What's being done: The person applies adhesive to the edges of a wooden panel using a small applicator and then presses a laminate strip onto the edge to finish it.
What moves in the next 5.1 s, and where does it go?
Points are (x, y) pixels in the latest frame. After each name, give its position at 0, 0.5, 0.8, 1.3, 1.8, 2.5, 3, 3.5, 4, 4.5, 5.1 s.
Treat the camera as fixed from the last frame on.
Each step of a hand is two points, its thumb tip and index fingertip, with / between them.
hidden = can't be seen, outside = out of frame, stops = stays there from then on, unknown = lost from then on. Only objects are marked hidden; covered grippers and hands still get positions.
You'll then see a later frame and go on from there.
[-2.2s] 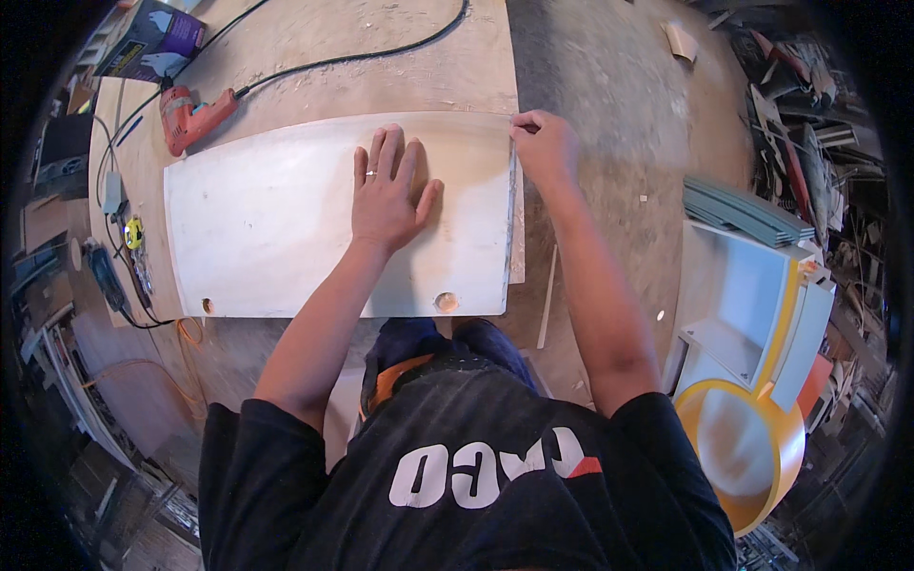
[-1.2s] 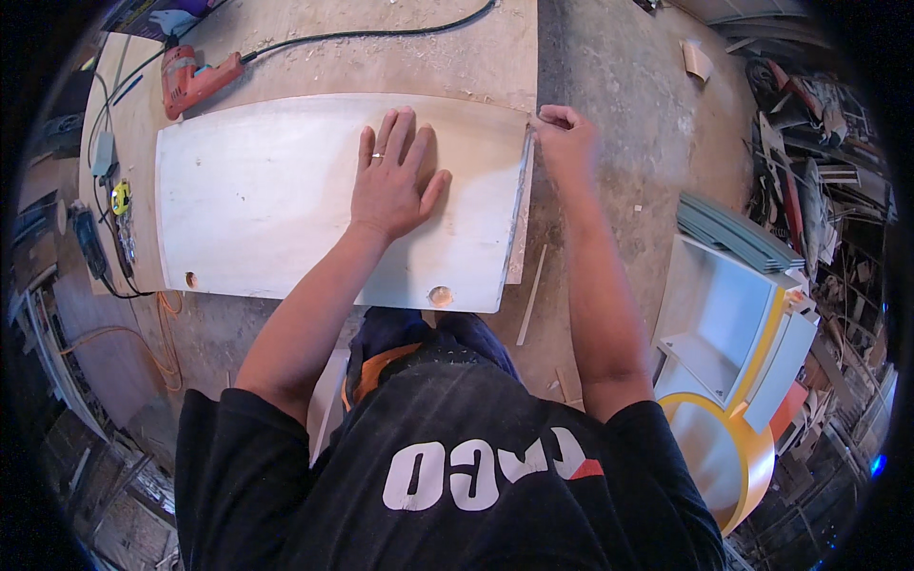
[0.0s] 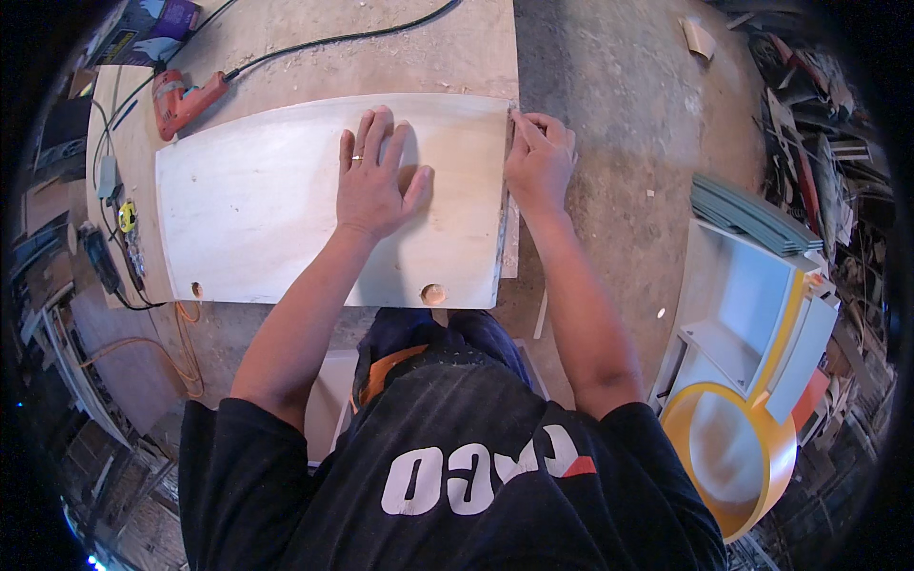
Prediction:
right hand: (518, 133)/(513, 117) (519, 136)/(514, 118) (515, 128)/(511, 112) (529, 179)/(524, 161) (509, 186)/(506, 165) (536, 200)/(538, 174) (497, 248)/(515, 211) (497, 285)/(517, 249) (511, 267)/(510, 248) (505, 259)/(506, 255) (504, 259)/(500, 250)

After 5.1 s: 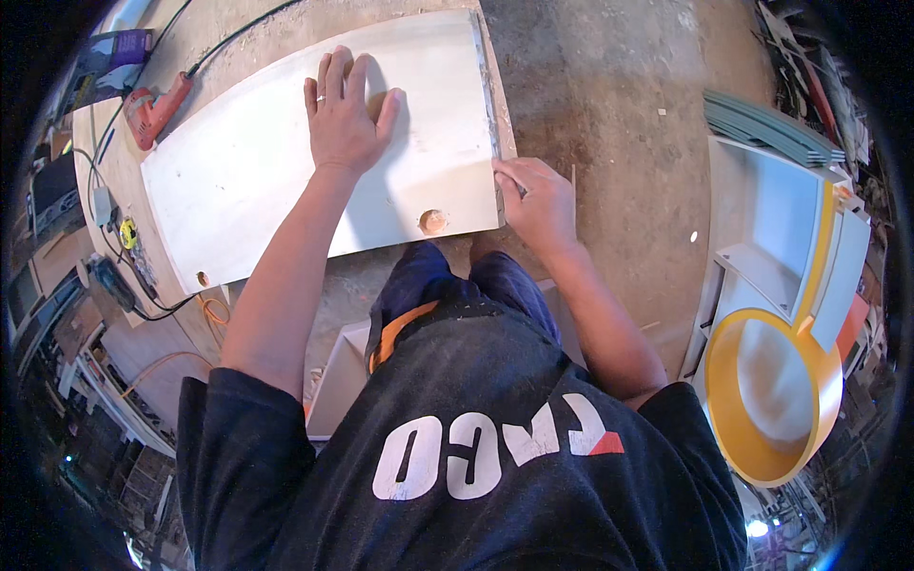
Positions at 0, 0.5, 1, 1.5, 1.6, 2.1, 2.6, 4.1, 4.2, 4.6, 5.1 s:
right hand: (505, 174)/(499, 166) (506, 172)/(507, 158) (504, 177)/(504, 161) (505, 174)/(502, 167) (505, 173)/(502, 167) (505, 177)/(500, 160) (513, 179)/(513, 160) (511, 189)/(506, 172) (506, 192)/(501, 173) (510, 199)/(506, 172) (516, 200)/(519, 193)

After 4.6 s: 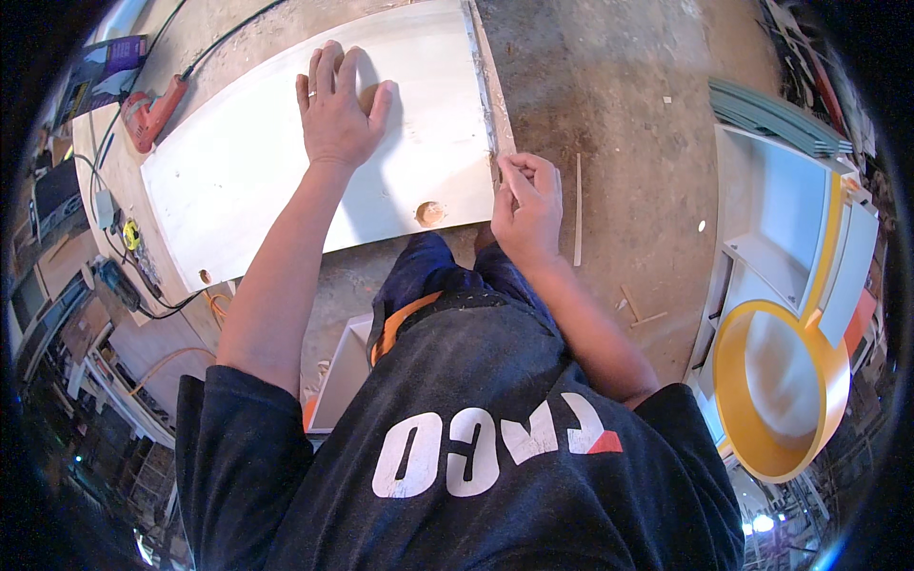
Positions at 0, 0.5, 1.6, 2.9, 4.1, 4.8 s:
left hand: (389, 86)/(356, 50) (387, 85)/(356, 49) (397, 343)/(396, 340) (255, 398)/(262, 396) (127, 313)/(130, 311) (82, 270)/(86, 266)
right hand: (508, 189)/(503, 161) (515, 190)/(518, 182) (376, 193)/(375, 186) (127, 388)/(126, 388) unknown

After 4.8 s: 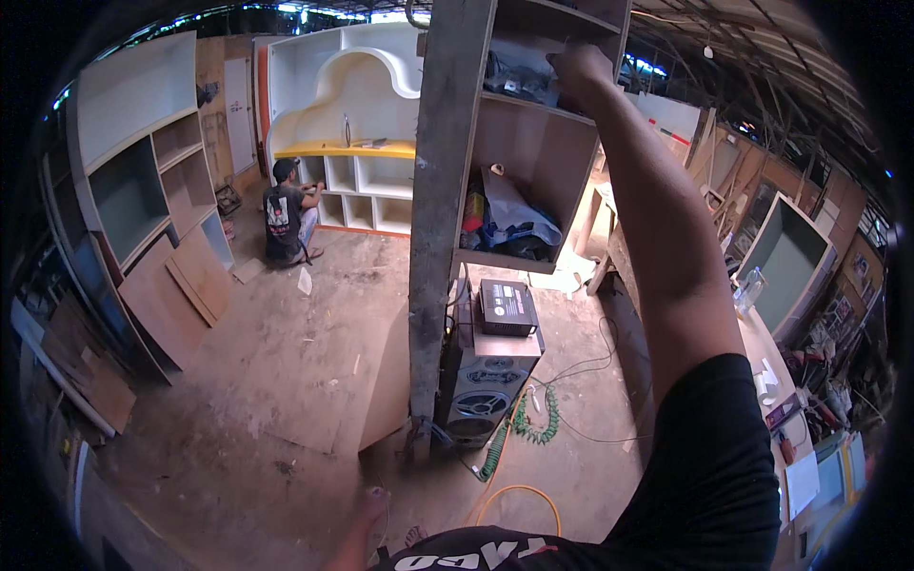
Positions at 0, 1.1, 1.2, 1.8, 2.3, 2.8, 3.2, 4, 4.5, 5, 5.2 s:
small white glue bottle with long nozzle: hidden (651, 434) (656, 453) (650, 549) outside hidden hidden hidden hidden (830, 490) (827, 480)
left hand: (387, 492)/(381, 493) (651, 440)/(656, 417) (652, 461)/(660, 447) (656, 550)/(658, 549) outside unknown
right hand: (554, 66)/(557, 63) (655, 427)/(654, 427) (658, 448)/(656, 448) outside unknown

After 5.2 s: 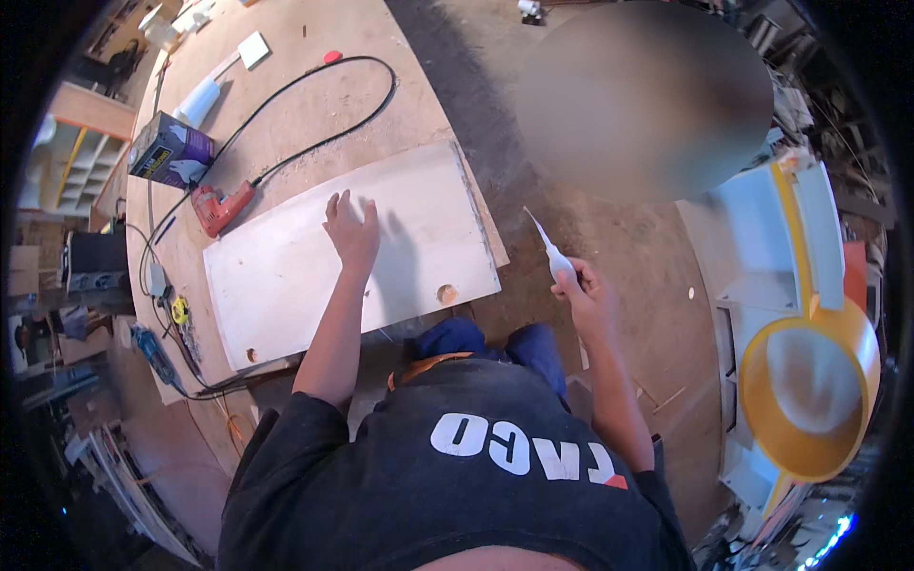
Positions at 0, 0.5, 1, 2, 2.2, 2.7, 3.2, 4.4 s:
small white glue bottle with long nozzle: (560, 266) (513, 162) (505, 149) (500, 144) (502, 145) (501, 142) (507, 140) (465, 91)
right hand: (562, 268)/(559, 264) (516, 165)/(518, 165) (506, 150)/(511, 150) (501, 146)/(510, 145) (502, 145)/(511, 145) (503, 144)/(511, 144) (513, 145)/(518, 145) (562, 130)/(557, 126)

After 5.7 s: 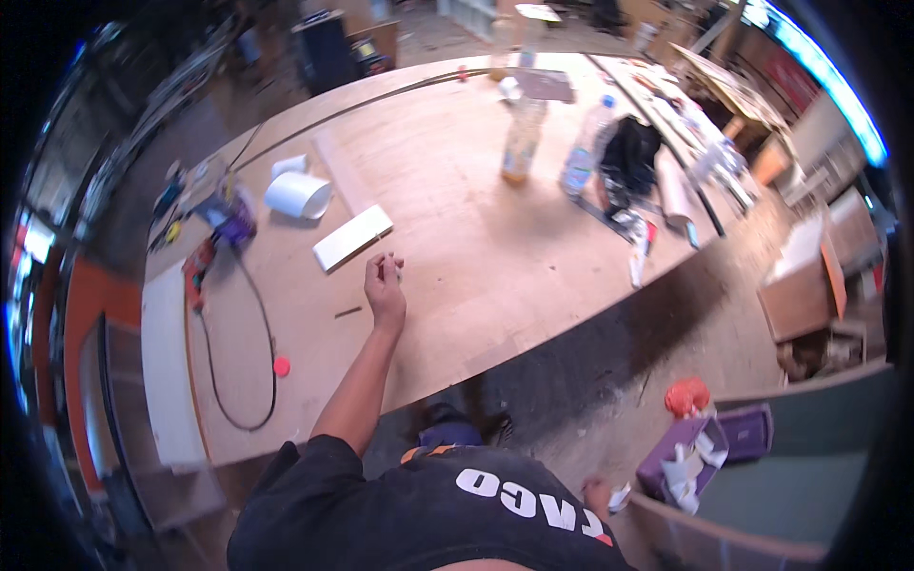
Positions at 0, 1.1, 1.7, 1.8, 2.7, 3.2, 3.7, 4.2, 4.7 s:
small white glue bottle with long nozzle: (386, 271) (348, 290) (353, 288) (354, 284) (382, 430) (390, 440) (393, 439) (393, 438) (363, 443)
red utility knife: (463, 74) (463, 74) (463, 88) (464, 90) (432, 323) (383, 388) (381, 394) (386, 387) (399, 338)
left hand: (386, 260)/(391, 256) (344, 288)/(338, 288) (353, 286)/(350, 286) (353, 283)/(351, 282) (379, 421)/(379, 417) (387, 433)/(388, 431) (389, 433)/(389, 431) (391, 433)/(391, 431) (354, 443)/(354, 435)
right hand: (588, 478)/(585, 482) (452, 100)/(462, 89) (459, 93)/(468, 84) (459, 98)/(470, 89) (445, 326)/(440, 321) (402, 378)/(388, 376) (399, 383)/(386, 382) (407, 374)/(391, 375) (394, 405)/(372, 394)

